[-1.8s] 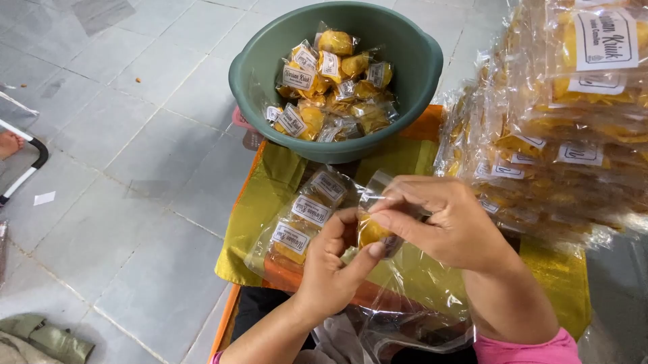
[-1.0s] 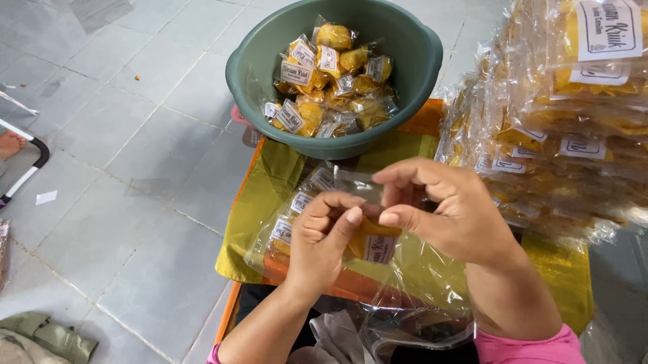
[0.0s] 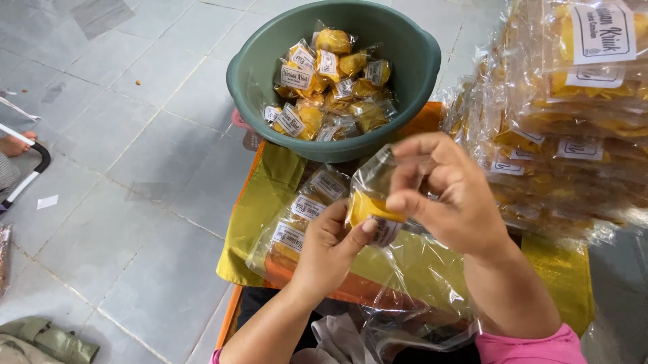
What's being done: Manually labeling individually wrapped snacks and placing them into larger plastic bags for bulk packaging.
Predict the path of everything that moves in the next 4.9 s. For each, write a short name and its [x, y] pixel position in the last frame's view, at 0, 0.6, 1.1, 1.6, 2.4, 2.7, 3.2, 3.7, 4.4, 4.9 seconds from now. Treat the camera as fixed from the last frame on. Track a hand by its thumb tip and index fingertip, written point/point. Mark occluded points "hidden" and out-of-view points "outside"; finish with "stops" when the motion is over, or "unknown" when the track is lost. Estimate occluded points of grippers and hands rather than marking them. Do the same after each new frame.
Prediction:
yellow snack in small clear wrapper: [375, 207] [375, 211] [378, 212] [383, 217] [374, 211] [375, 206] [375, 224] [356, 218] [348, 222] [342, 225]
white printed paper label: [384, 231] [391, 234] [395, 234] [396, 239] [386, 233] [385, 229] [377, 246] [350, 240] [336, 241] [329, 243]
left hand: [370, 225]/[373, 210] [382, 231]/[380, 218] [385, 231]/[380, 229] [368, 228]/[375, 201] [367, 224]/[374, 211] [367, 229]/[369, 188] [366, 243]/[371, 204] [339, 229]/[331, 204] [320, 214]/[323, 203] [323, 214]/[331, 209]
right hand: [389, 201]/[393, 149] [375, 208]/[365, 206] [377, 203]/[375, 207] [391, 205]/[392, 206] [386, 203]/[389, 209] [390, 191]/[392, 198] [406, 194]/[410, 149] [416, 188]/[411, 168] [440, 203]/[418, 199] [407, 222]/[387, 219]

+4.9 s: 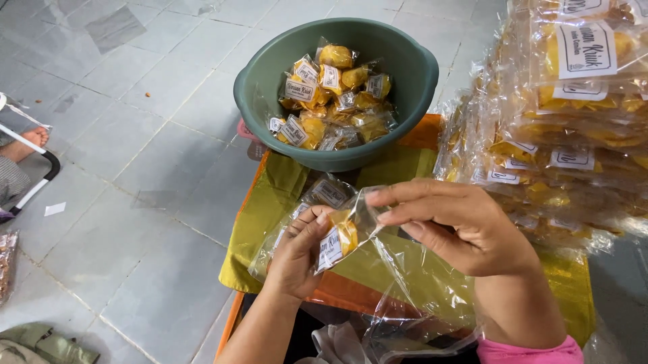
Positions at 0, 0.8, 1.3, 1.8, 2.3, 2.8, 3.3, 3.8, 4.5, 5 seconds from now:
yellow snack in small clear wrapper: [342, 232] [341, 208] [339, 207] [336, 207] [329, 205] [327, 206] [326, 208] [331, 214] [337, 230] [353, 259]
white printed paper label: [329, 250] [325, 220] [329, 219] [328, 219] [328, 216] [329, 215] [327, 221] [345, 206] [391, 181] [363, 206]
left hand: [324, 220]/[331, 216] [288, 203]/[317, 171] [319, 211]/[318, 168] [320, 210]/[321, 174] [314, 211]/[311, 177] [318, 213]/[309, 184] [311, 212]/[309, 189] [300, 212]/[301, 197] [324, 235]/[311, 190] [340, 264]/[351, 224]
right hand: [405, 228]/[386, 225] [383, 233]/[382, 227] [381, 246]/[370, 222] [381, 252]/[362, 231] [366, 248]/[347, 223] [358, 259]/[339, 213] [353, 249]/[334, 214] [386, 220]/[357, 197] [419, 180]/[420, 158] [379, 213]/[374, 202]

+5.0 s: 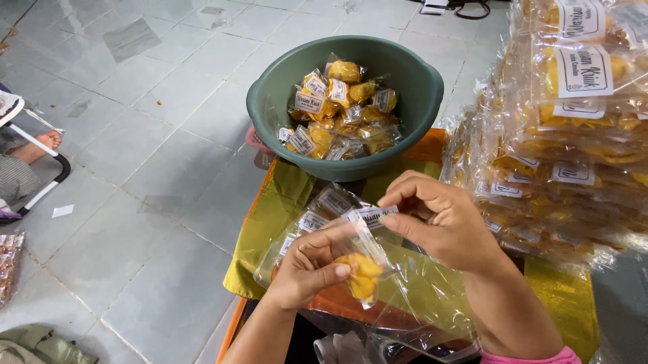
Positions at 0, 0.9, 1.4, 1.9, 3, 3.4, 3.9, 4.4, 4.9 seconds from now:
yellow snack in small clear wrapper: [359, 268] [356, 271] [354, 269] [324, 260] [352, 246] [355, 253] [359, 256] [354, 231] [351, 230]
white printed paper label: [371, 216] [364, 218] [355, 220] [341, 217] [403, 202] [380, 240] [371, 247] [374, 227] [367, 233]
left hand: [347, 273]/[358, 234] [341, 279]/[349, 232] [337, 274]/[340, 234] [310, 251]/[331, 227] [342, 248]/[345, 214] [350, 254]/[356, 219] [357, 255]/[364, 224] [344, 238]/[344, 206] [346, 249]/[338, 209]
right hand: [386, 224]/[382, 212] [384, 217]/[388, 212] [390, 222]/[383, 223] [372, 219]/[368, 222] [438, 202]/[425, 191] [402, 231]/[390, 223] [397, 240]/[385, 232] [406, 222]/[398, 219] [405, 225]/[394, 219]

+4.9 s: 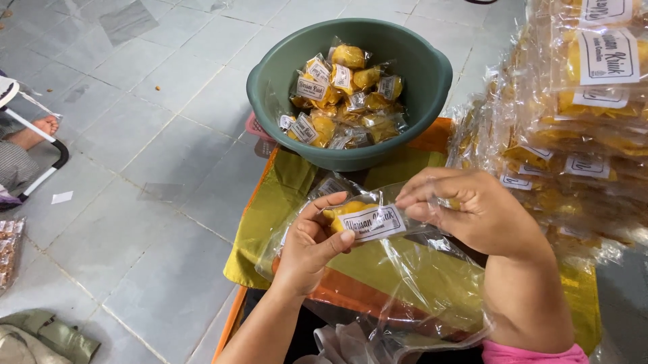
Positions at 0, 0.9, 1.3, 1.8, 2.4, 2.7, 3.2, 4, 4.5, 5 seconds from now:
yellow snack in small clear wrapper: [356, 218] [351, 217] [348, 218] [351, 213] [351, 214] [352, 213] [355, 207] [344, 212] stops
white printed paper label: [373, 222] [360, 224] [356, 228] [359, 225] [356, 224] [357, 226] [360, 218] [342, 224] stops
left hand: [350, 238]/[343, 198] [342, 233]/[326, 190] [345, 235]/[330, 188] [338, 231]/[323, 188] [347, 230]/[330, 191] [352, 230]/[333, 188] [350, 226]/[332, 184] [334, 218]/[325, 188] [334, 224]/[317, 204] [336, 223]/[319, 206]
right hand: [413, 214]/[401, 208] [393, 225]/[387, 212] [384, 236]/[380, 221] [387, 225]/[388, 215] [385, 232]/[383, 223] [386, 235]/[382, 228] [393, 221]/[386, 213] [396, 229]/[369, 225] [402, 225]/[378, 215] [405, 224]/[379, 214]

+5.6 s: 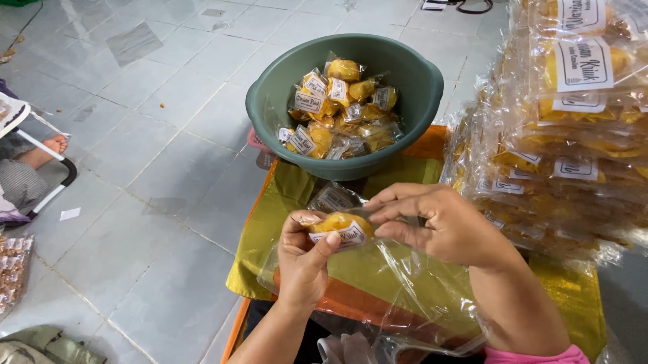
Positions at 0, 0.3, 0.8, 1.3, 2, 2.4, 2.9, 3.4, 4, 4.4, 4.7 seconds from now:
yellow snack in small clear wrapper: [342, 226] [344, 228] [340, 228] [344, 219] [357, 229] [361, 228] [365, 229] [360, 233] [352, 237] [356, 212] [357, 199]
white printed paper label: [341, 237] [343, 238] [347, 235] [345, 228] [359, 240] [365, 236] [367, 236] [367, 246] [355, 247] hidden hidden
left hand: [334, 239]/[314, 224] [338, 244]/[316, 229] [335, 241]/[314, 228] [324, 232]/[314, 230] [357, 244]/[349, 222] [362, 251]/[352, 225] [364, 247]/[355, 225] [353, 241]/[351, 229] [337, 227]/[347, 228] [342, 226]/[347, 225] [352, 241]/[343, 232]
right hand: [379, 236]/[370, 223] [375, 234]/[378, 229] [364, 241]/[360, 230] [375, 225]/[372, 225] [390, 205]/[387, 194] [372, 225]/[368, 222] [373, 223]/[369, 220] [370, 234]/[367, 234] [371, 232]/[368, 231] [377, 224]/[380, 227] [382, 234]/[380, 228]

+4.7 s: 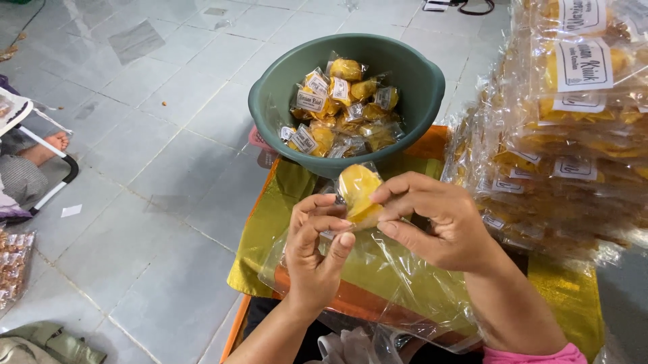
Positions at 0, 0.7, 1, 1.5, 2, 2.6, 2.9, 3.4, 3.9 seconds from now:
yellow snack in small clear wrapper: [360, 194] [352, 210] [367, 226] [374, 252] [393, 277] [389, 281] [409, 298] outside outside
white printed paper label: hidden hidden hidden hidden [393, 274] [389, 281] [411, 297] outside outside
left hand: [355, 236]/[346, 226] [363, 238]/[328, 181] [362, 247]/[359, 215] [361, 263]/[358, 229] [349, 248]/[365, 240] [378, 290]/[370, 258] [372, 306]/[361, 277] [357, 314]/[338, 256] [375, 323]/[357, 263]
right hand: [386, 229]/[383, 223] [396, 243]/[400, 238] [392, 254]/[403, 240] [382, 276]/[382, 258] [411, 290]/[396, 288] [384, 305]/[422, 265] [400, 314]/[430, 289] outside outside

